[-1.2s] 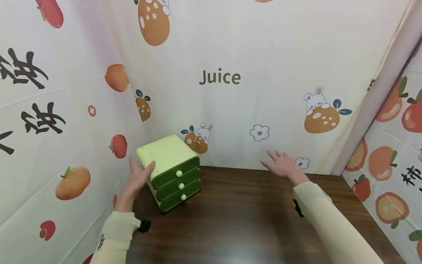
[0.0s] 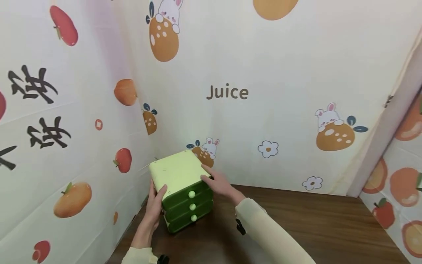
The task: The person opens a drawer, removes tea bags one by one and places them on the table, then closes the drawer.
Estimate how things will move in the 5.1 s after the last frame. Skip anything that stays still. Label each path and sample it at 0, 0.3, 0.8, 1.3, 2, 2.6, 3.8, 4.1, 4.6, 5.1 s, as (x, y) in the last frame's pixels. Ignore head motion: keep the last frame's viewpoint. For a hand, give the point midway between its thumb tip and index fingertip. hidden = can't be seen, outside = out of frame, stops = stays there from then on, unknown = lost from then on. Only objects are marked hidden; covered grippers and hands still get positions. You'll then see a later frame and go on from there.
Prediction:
light green mini drawer cabinet: (181, 188) (199, 189) (224, 194) (242, 195) (242, 190) (240, 188) (240, 184) stops
dark green drawer with round knob: (189, 192) (204, 197) (227, 204) (243, 206) (243, 199) (241, 197) (240, 205) (240, 211) stops
left hand: (156, 182) (173, 181) (199, 182) (219, 180) (221, 173) (222, 170) (220, 169) (220, 168) (220, 170) (220, 174)
right hand: (201, 170) (219, 175) (248, 187) (268, 191) (265, 185) (263, 183) (241, 225) (243, 237) (240, 247) (227, 206)

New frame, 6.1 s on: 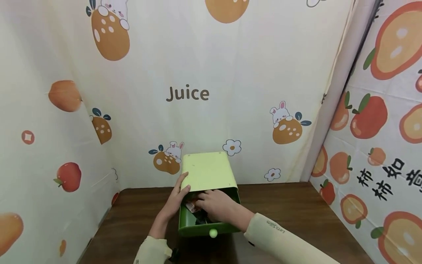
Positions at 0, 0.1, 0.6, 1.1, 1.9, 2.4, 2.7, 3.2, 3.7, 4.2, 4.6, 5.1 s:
red and black tea bag: hidden hidden (208, 207) (237, 193) (252, 197) (247, 206) (248, 204) (247, 204) (249, 207) (250, 203) stops
right hand: (200, 211) (200, 210) (204, 209) (232, 197) (252, 199) (248, 211) (247, 214) (245, 214) (252, 206) (253, 196) (221, 210) (209, 217)

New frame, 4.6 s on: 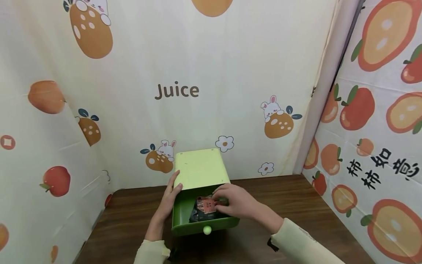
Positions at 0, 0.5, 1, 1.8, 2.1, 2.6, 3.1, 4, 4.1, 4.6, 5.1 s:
red and black tea bag: (207, 208) (206, 207) (204, 206) (206, 206) (211, 205) (230, 198) (251, 203) (256, 198) stops
right hand: (214, 207) (203, 215) (200, 215) (207, 207) (210, 205) (229, 200) (249, 206) (258, 198) (258, 198) (258, 200) (259, 205)

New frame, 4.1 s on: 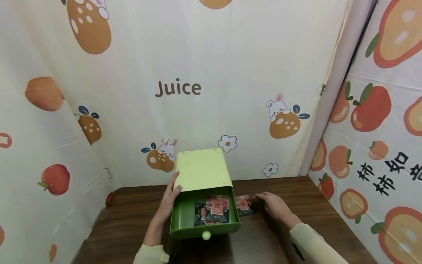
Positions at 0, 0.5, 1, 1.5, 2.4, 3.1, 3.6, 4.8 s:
red and black tea bag: (217, 209) (217, 209) (217, 209) (217, 209) (217, 209) (216, 210) (216, 208) (229, 200)
right hand: (261, 200) (262, 203) (263, 208) (263, 207) (240, 207) (214, 218) (214, 216) (229, 205)

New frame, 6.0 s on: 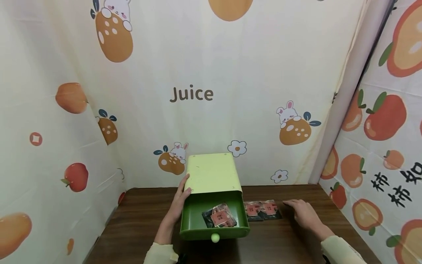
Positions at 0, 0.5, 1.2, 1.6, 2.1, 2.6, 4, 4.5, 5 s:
red and black tea bag: (220, 217) (220, 217) (220, 217) (220, 217) (220, 217) (220, 217) (217, 215) (221, 206) (228, 209)
right hand: (292, 208) (290, 211) (287, 213) (288, 214) (288, 216) (266, 217) (221, 220) (222, 212) (231, 211)

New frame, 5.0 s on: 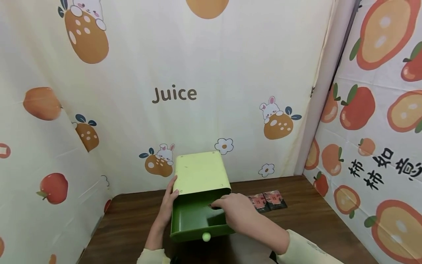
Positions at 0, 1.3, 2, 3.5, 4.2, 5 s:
dark green drawer with round knob: (204, 216) (204, 216) (204, 216) (204, 216) (204, 216) (203, 208)
red and black tea bag: (217, 207) (284, 189) (287, 197) stops
right hand: (220, 209) (285, 190) (292, 199) (267, 203) (206, 249) (204, 230)

